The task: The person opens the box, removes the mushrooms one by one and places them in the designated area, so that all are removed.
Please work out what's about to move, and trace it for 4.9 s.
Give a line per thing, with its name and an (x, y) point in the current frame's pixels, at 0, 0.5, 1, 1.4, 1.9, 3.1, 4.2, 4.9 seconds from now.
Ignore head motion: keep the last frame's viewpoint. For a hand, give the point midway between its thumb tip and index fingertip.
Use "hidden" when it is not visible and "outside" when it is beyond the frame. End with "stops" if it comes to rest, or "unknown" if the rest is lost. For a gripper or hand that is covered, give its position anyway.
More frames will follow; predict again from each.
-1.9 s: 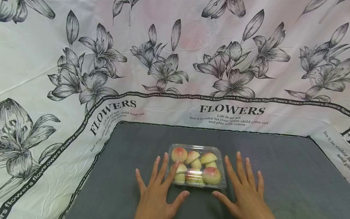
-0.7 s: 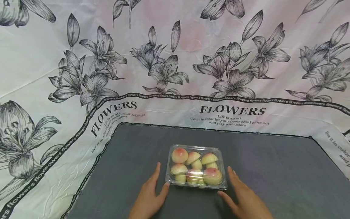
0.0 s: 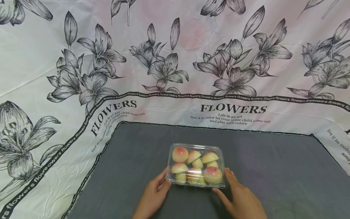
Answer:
clear plastic clamshell box: (196, 165) (196, 166) (196, 165) (196, 164) (197, 164) (198, 161) (197, 156) (197, 154)
right hand: (221, 178) (219, 178) (222, 179) (223, 176) (224, 175) (230, 151) (228, 126) (225, 124)

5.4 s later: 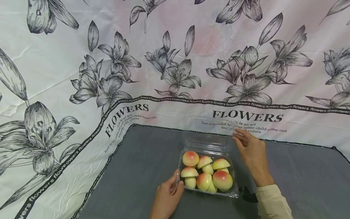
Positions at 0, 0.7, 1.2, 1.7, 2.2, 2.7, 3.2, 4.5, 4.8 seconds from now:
right hand: (236, 133) (234, 138) (233, 141) (232, 142) (232, 144) (231, 145) (230, 148) (235, 146) (229, 152)

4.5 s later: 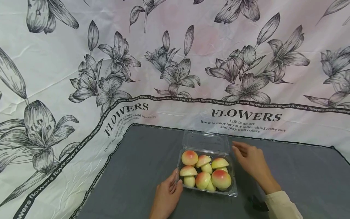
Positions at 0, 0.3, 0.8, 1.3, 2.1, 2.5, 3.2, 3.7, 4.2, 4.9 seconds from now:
yellow mushroom with reddish cap: (220, 165) (220, 165) (220, 165) (220, 165) (219, 165) (221, 163) (225, 158) (234, 155) (242, 156) (244, 159)
right hand: (234, 145) (228, 151) (223, 159) (221, 162) (221, 162) (223, 159) (231, 153) (241, 150) (249, 150) (250, 153)

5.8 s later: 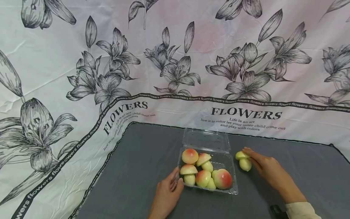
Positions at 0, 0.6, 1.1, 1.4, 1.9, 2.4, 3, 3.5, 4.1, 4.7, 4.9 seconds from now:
right hand: (248, 154) (246, 156) (247, 156) (248, 155) (240, 150) (229, 147) (206, 151) (197, 157) (193, 159) stops

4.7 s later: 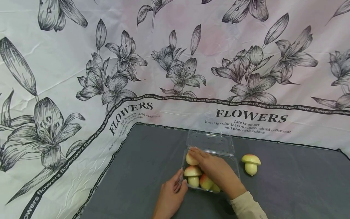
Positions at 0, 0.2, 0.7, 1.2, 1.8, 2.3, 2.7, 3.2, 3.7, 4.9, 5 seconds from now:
yellow mushroom with reddish cap: (193, 158) (193, 157) (195, 154) (197, 152) (204, 151) (210, 153) (221, 152) (235, 152) (248, 153) (274, 158) (275, 158)
right hand: (197, 158) (198, 158) (198, 156) (203, 150) (211, 148) (217, 150) (228, 149) (242, 147) (257, 148) (281, 150) (281, 151)

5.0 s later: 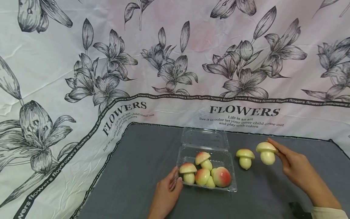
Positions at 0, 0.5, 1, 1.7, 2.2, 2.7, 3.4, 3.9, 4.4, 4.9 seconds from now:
yellow mushroom with reddish cap: (267, 153) (268, 155) (266, 158) (265, 160) stops
right hand: (274, 145) (274, 147) (272, 151) (268, 152) (274, 152) (251, 158) (206, 162) (193, 164) (189, 165) (188, 167)

